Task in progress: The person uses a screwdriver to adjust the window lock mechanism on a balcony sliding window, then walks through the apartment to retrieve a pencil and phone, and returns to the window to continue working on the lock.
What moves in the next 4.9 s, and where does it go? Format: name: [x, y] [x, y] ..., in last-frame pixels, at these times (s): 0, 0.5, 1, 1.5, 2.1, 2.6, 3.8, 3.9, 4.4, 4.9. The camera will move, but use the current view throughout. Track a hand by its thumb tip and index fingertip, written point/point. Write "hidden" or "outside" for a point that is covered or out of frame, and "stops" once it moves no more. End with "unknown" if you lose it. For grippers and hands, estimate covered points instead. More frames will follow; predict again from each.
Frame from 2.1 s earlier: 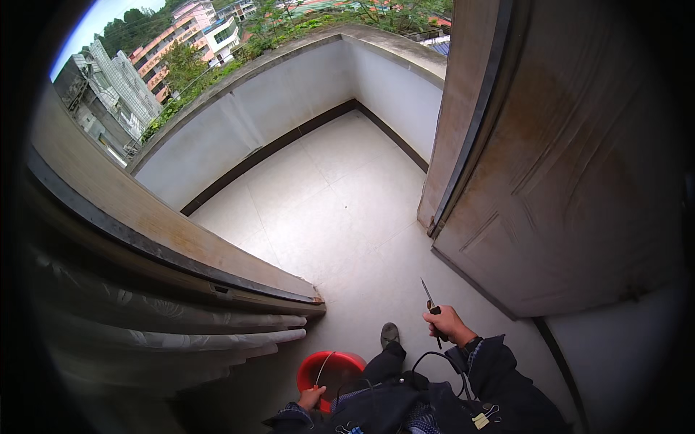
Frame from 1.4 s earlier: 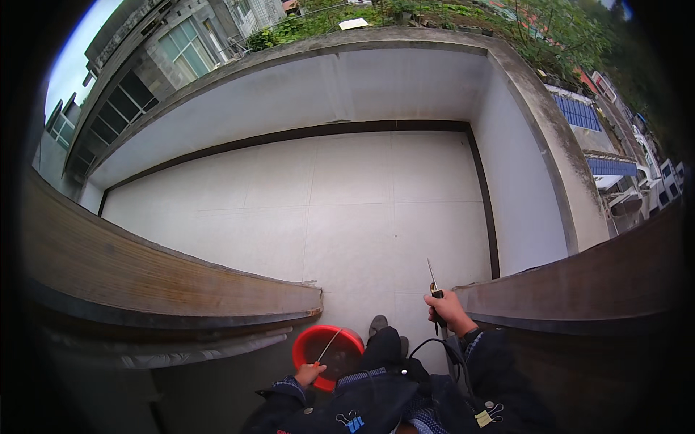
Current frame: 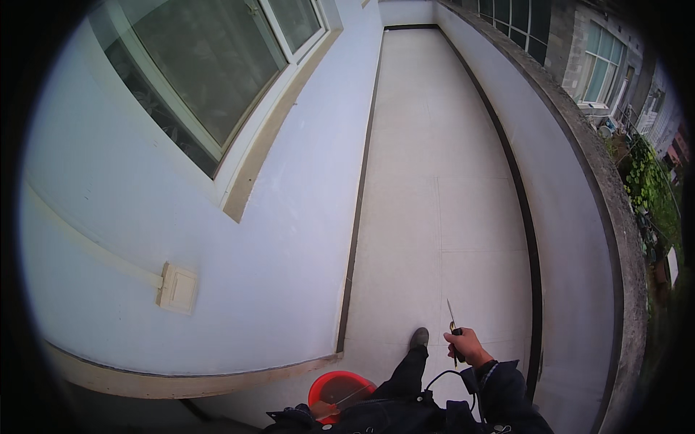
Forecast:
red plastic bucket: [341, 396] [373, 349] [377, 310] [375, 310] [369, 299] [359, 287] stops
black and yellow screwdriver: [454, 325] [456, 245] [442, 224] [452, 233] [399, 205] [362, 122] [299, 51] [299, 50] [292, 54] [293, 54]
left hand: [336, 418]/[333, 419] [381, 367]/[379, 368] [379, 311]/[375, 315] [387, 316]/[382, 323] [371, 296]/[370, 302] [354, 200]/[353, 206] [287, 109]/[286, 109] [285, 115]/[283, 115] [181, 207]/[166, 235] [165, 204]/[178, 233]
right hand: [445, 340]/[450, 345] [450, 255]/[457, 258] [440, 234]/[448, 237] [450, 241]/[460, 245] [398, 214]/[407, 216] [357, 129]/[365, 131] [291, 55]/[297, 49] [290, 54]/[297, 48] [285, 58]/[291, 50] [284, 58]/[290, 49]

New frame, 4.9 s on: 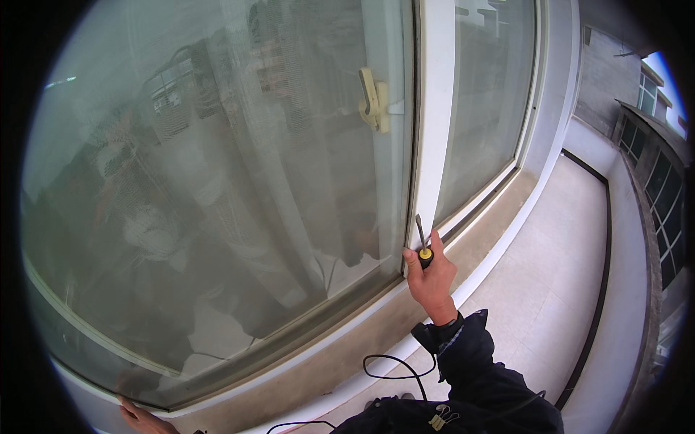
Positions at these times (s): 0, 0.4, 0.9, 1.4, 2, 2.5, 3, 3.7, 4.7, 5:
black and yellow screwdriver: [425, 252] [426, 252] [429, 250] [424, 253] [430, 248] [429, 250] [428, 249] [338, 405] hidden hidden
right hand: [404, 252]/[430, 231] [404, 251]/[429, 230] [403, 250]/[418, 236] [401, 252]/[419, 235] [406, 246]/[422, 234] [405, 247]/[420, 236] [405, 247]/[423, 234] [318, 416]/[327, 415] unknown

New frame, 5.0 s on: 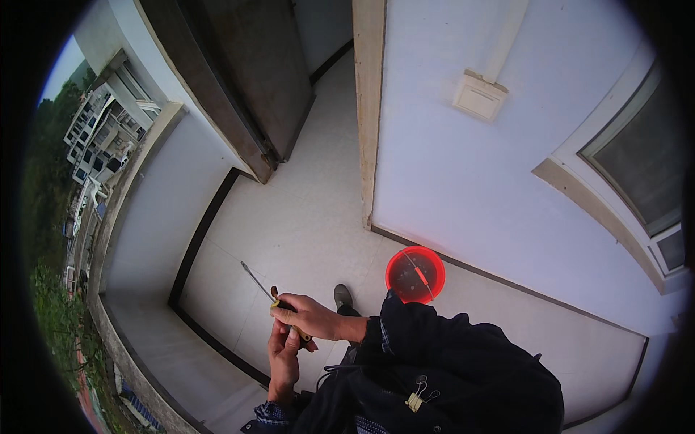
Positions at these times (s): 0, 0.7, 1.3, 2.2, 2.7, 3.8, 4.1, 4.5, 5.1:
black and yellow screwdriver: [276, 303] [242, 134] [312, 56] [464, 54] [544, 99] [554, 90] [532, 94] [488, 74] [519, 94]
white lace curtain: hidden hidden [578, 193] [578, 193] [578, 193] [618, 216] [606, 243] [593, 300] [601, 269]
left hand: [291, 326]/[296, 314] [249, 148]/[257, 154] [308, 67]/[311, 75] [440, 50]/[442, 57] [503, 72]/[502, 79] [534, 91]/[527, 98] [530, 96]/[529, 109] [626, 165]/[631, 171] [571, 82]/[568, 83]
right hand: [273, 307]/[281, 318] [239, 133]/[244, 145] [309, 54]/[306, 64] [461, 51]/[457, 54] [545, 96]/[543, 100] [554, 92]/[552, 94] [532, 95]/[532, 97] [495, 78]/[487, 76] [527, 104]/[525, 108]

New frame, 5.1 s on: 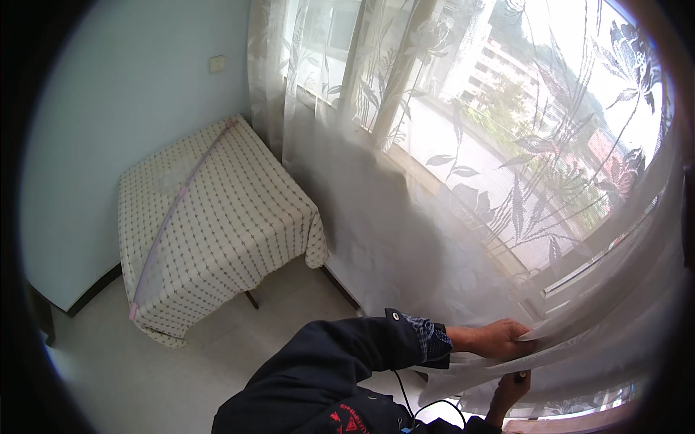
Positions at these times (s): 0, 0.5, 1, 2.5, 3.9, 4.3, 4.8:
black and yellow screwdriver: [521, 375] [496, 378] [374, 346] [519, 389] hidden hidden [243, 157]
white lace curtain: [478, 206] [471, 216] [511, 262] [451, 232] [266, 53] [236, 37] [200, 63]
left hand: [531, 347]/[533, 347] [514, 363]/[522, 360] [385, 382]/[393, 354] [335, 325]/[328, 297] [291, 265]/[296, 240] [267, 166]/[264, 134] [156, 122]/[149, 108]
right hand: [512, 366]/[517, 360] [485, 362]/[485, 363] [367, 352]/[378, 337] [542, 377]/[533, 379] [39, 209]/[53, 179] [85, 298]/[82, 246] [232, 163]/[251, 166]

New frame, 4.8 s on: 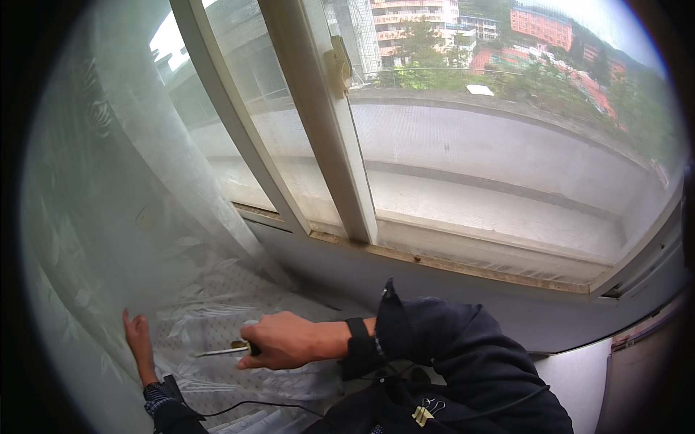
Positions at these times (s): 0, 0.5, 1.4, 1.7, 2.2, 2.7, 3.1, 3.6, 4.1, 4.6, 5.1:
black and yellow screwdriver: [248, 347] [499, 295] [543, 282] [555, 278] [404, 251] [365, 185] [365, 199] [373, 185] [370, 168] [382, 131] [375, 121]
thin black pencil-like tool: hidden hidden hidden hidden hidden hidden hidden hidden hidden [367, 160] [356, 169]
white lace curtain: [130, 239] [140, 260] [160, 278] [145, 285] [172, 293] [255, 209] [274, 102] stops
sliding window sash with latch: [500, 141] [500, 141] [493, 163] [476, 149] [309, 167] [350, 121] [351, 69] stops
left hand: [141, 321]/[126, 310] [194, 240]/[186, 228] [174, 267]/[159, 253] [176, 275]/[161, 262] [150, 299]/[139, 291] [233, 197]/[226, 191] [367, 191]/[367, 189] [376, 175]/[383, 181] [365, 155]/[371, 166] [346, 136]/[351, 148] [340, 136]/[342, 151]
right hand: [245, 366]/[261, 346] [479, 280]/[483, 273] [628, 277]/[624, 280] [541, 260]/[540, 263] [409, 246]/[405, 241] [366, 188]/[371, 190] [370, 206]/[370, 207] [374, 199]/[370, 194] [377, 188]/[378, 165] [387, 149]/[390, 133] [384, 135]/[380, 125]

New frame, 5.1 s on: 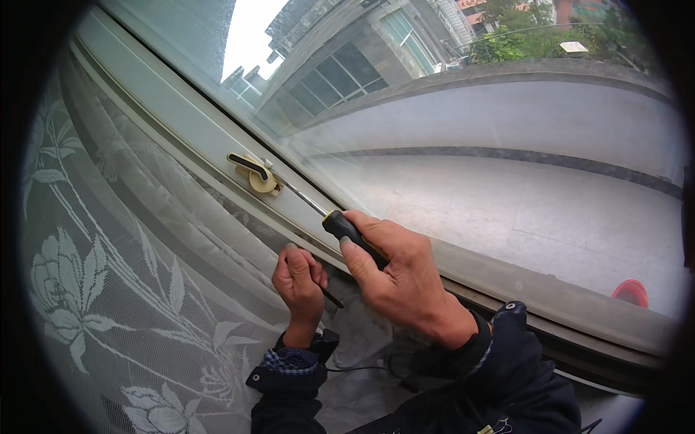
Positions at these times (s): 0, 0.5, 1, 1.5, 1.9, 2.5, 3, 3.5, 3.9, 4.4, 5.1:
black and yellow screwdriver: [330, 217] [318, 234] [317, 236] [313, 215] [319, 212] [310, 212] [316, 244] [303, 249] [308, 245] [307, 250] [303, 242]
thin black pencil-like tool: [330, 296] hidden hidden hidden [336, 303] [334, 305] hidden hidden hidden [336, 360] hidden
left hand: [290, 249]/[309, 266] [292, 252]/[311, 271] [293, 253]/[311, 270] [292, 253]/[312, 267] [293, 256]/[316, 272] [294, 256]/[315, 273] [294, 255]/[314, 274] [291, 257]/[311, 266] [291, 272]/[313, 280] [300, 288]/[318, 303] [302, 303]/[308, 297]
right hand: [351, 248]/[350, 216] [330, 273]/[337, 232] [323, 272]/[333, 226] [322, 250]/[331, 204] [333, 252]/[338, 210] [335, 241]/[334, 213] [332, 284]/[338, 243] [303, 294]/[319, 248] [306, 291]/[325, 253] [306, 293]/[325, 254] [299, 281]/[314, 240]

